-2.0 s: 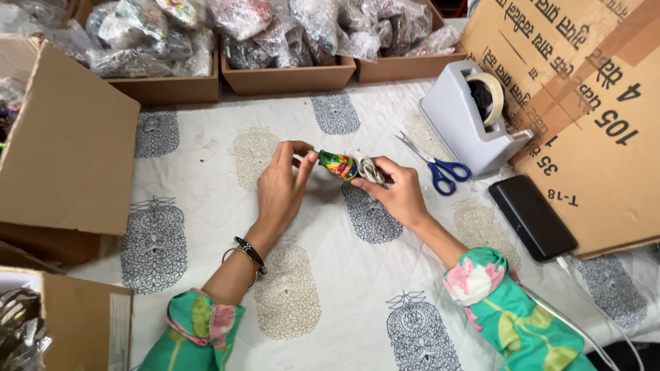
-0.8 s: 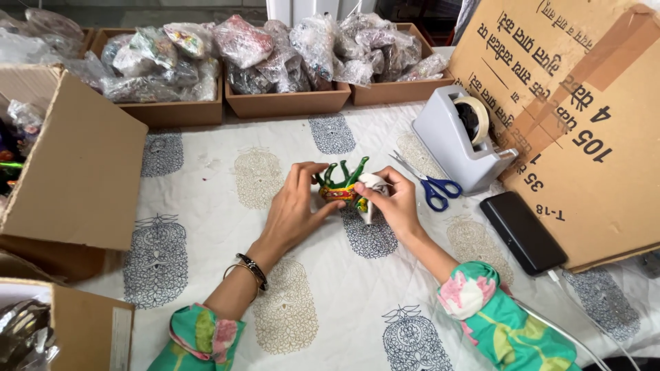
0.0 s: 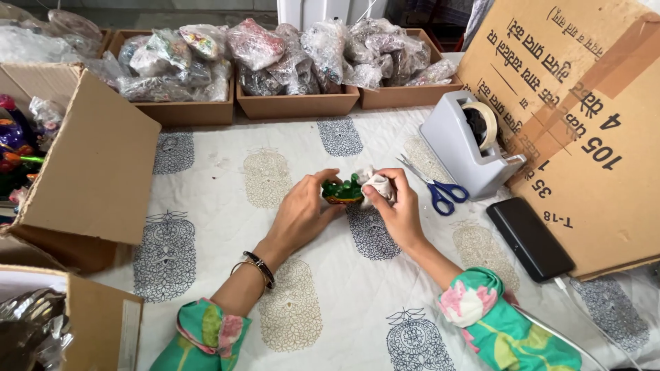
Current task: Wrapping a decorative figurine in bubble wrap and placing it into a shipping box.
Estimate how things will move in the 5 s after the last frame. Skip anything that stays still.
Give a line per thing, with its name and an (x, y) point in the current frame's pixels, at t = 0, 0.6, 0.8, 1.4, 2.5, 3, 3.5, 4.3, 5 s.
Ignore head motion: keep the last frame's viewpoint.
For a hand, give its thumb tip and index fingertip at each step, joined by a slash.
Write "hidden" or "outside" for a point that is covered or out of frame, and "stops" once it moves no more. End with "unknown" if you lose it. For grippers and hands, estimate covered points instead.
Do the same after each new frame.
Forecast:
green painted camel figurine: (342, 192) (344, 187) (332, 183) (335, 192) (338, 203) (344, 198) (342, 195) (347, 201) (347, 204)
white wiping cloth: (375, 187) (374, 196) (394, 175) (365, 200) (357, 188) (378, 186) (365, 175) (373, 191) (357, 174)
left hand: (343, 208)/(332, 169) (340, 198)/(324, 174) (325, 189)/(318, 167) (349, 204)/(329, 171) (355, 224)/(343, 169) (355, 222)/(346, 174) (351, 211)/(345, 183) (349, 203)/(325, 168) (352, 211)/(329, 172)
right hand: (366, 187)/(373, 175) (383, 172)/(373, 172) (414, 163)/(403, 155) (355, 197)/(362, 183) (362, 192)/(359, 181) (369, 187)/(367, 180) (379, 178)/(368, 163) (364, 187)/(366, 192) (364, 186)/(360, 164)

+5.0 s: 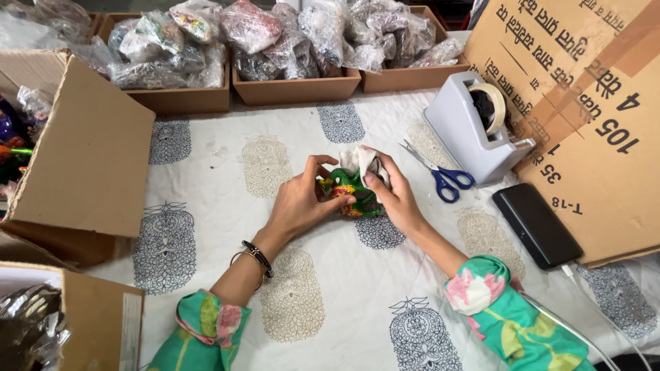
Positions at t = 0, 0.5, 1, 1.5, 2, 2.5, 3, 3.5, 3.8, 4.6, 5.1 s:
green painted camel figurine: (350, 194) (350, 189) (343, 185) (344, 187) (346, 193) (349, 182) (343, 189) (341, 190) (341, 178) (347, 175) (338, 196)
white wiping cloth: (360, 163) (380, 171) (376, 179) (378, 184) (379, 187) (387, 165) (361, 179) (354, 183) (358, 182) (373, 176) (344, 177)
left hand: (354, 201)/(331, 160) (351, 205)/(336, 164) (341, 196)/(325, 164) (341, 197)/(338, 171) (357, 214)/(346, 180) (348, 199)/(339, 162) (339, 194)/(334, 170) (337, 189)/(335, 172) (348, 193)/(342, 169) (337, 179)/(335, 168) (324, 172)/(320, 156)
right hand: (367, 175)/(363, 153) (375, 169)/(373, 165) (381, 173)/(372, 169) (367, 187)/(375, 175) (370, 181)/(375, 171) (386, 168)/(390, 155) (367, 186)/(353, 171) (351, 207)/(344, 177) (359, 200)/(355, 189) (369, 183)/(372, 165) (341, 213)/(334, 188)

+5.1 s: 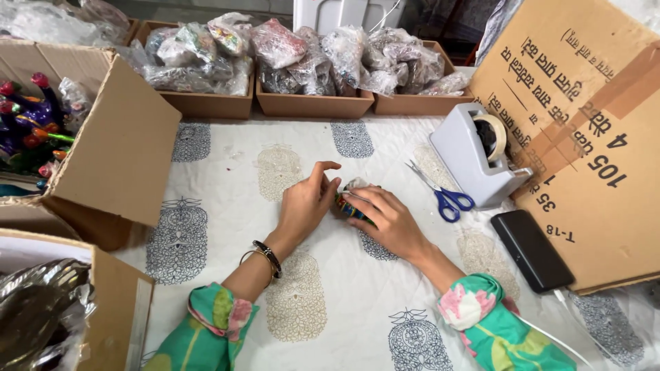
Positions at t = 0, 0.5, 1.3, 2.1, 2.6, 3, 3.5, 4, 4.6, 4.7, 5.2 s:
green painted camel figurine: (350, 206) (362, 192) (366, 196) (363, 201) (361, 201) (356, 198) (377, 190) (370, 218) (354, 189) (352, 190) (352, 206)
white wiping cloth: (357, 189) (383, 195) (387, 177) (384, 186) (381, 182) (366, 186) (406, 183) (388, 186) (381, 194) (380, 196) (359, 188)
left hand: (338, 182)/(335, 168) (355, 206)/(359, 182) (353, 199)/(345, 186) (349, 201)/(345, 188) (345, 199)/(345, 187) (345, 191)/(343, 181) (347, 199)/(345, 173) (354, 226)/(370, 191) (352, 200)/(345, 179) (352, 202)/(342, 183) (346, 191)/(336, 189)
right hand: (351, 222)/(347, 198) (370, 203)/(381, 197) (391, 185)/(384, 176) (386, 188)/(377, 177) (378, 187)/(372, 177) (354, 209)/(356, 187) (386, 177)/(387, 171) (396, 174)/(386, 173) (367, 201)/(367, 177) (369, 201)/(370, 181) (363, 192)/(352, 175)

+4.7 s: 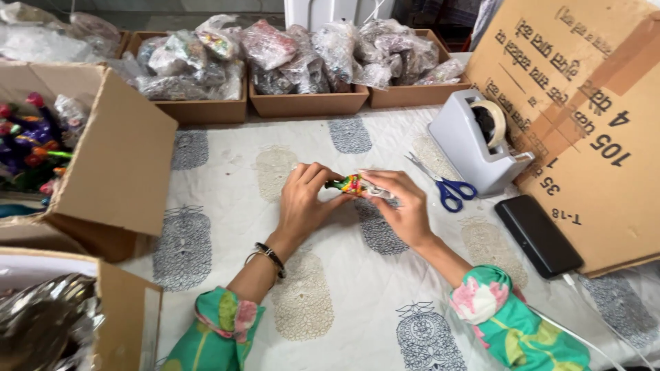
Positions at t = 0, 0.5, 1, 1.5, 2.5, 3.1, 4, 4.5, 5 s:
green painted camel figurine: (349, 185) (351, 202) (351, 200) (352, 193) (357, 207) (361, 201) (356, 188) stops
white wiping cloth: (375, 190) (356, 183) (369, 187) (371, 182) (363, 190) (434, 148) (425, 157) (432, 156) (432, 156)
left hand: (350, 197)/(338, 179) (343, 187)/(333, 186) (343, 184)/(336, 179) (340, 181)/(332, 178) (347, 190)/(335, 197) (349, 193)/(340, 187) (337, 179)/(323, 188) (346, 191)/(337, 178) (336, 179)/(327, 163)
right hand: (366, 196)/(366, 175) (360, 186)/(348, 171) (370, 181)/(359, 166) (362, 188)/(360, 163) (360, 197)/(352, 175) (418, 155)/(450, 130) (409, 165)/(419, 143) (359, 190)/(363, 160) (364, 183)/(364, 164)

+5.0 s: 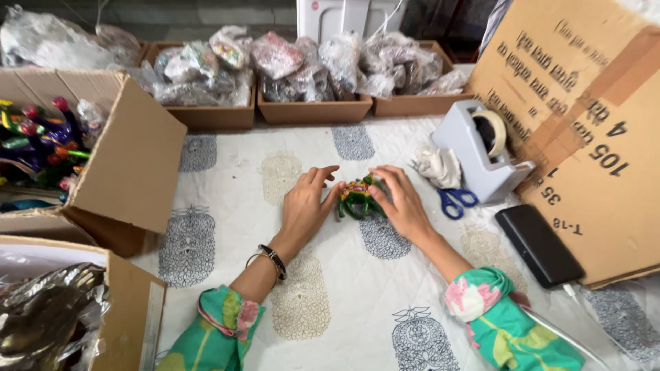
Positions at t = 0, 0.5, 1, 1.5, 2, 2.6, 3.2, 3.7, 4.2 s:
left hand: (344, 185)/(336, 169) (346, 188)/(338, 174) (347, 193)/(339, 179) (346, 193)/(340, 179) (341, 193)/(335, 179) (341, 193)/(335, 179) (362, 193)/(355, 173) outside outside
right hand: (371, 190)/(372, 171) (567, 136)/(597, 113) outside outside outside outside outside outside outside

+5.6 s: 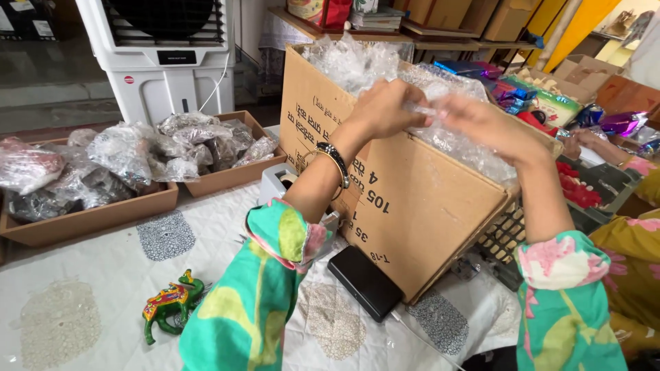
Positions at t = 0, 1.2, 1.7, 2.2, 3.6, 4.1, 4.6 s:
clear bubble wrap: (445, 118) (445, 99) (438, 91) (420, 97) (448, 101) (457, 115) (444, 109)
right hand: (459, 104)/(452, 86) (464, 130)/(467, 126) (466, 128)/(461, 117) (453, 134)/(450, 121) (476, 125)/(477, 96) (480, 120)/(473, 89) (476, 126)/(445, 113)

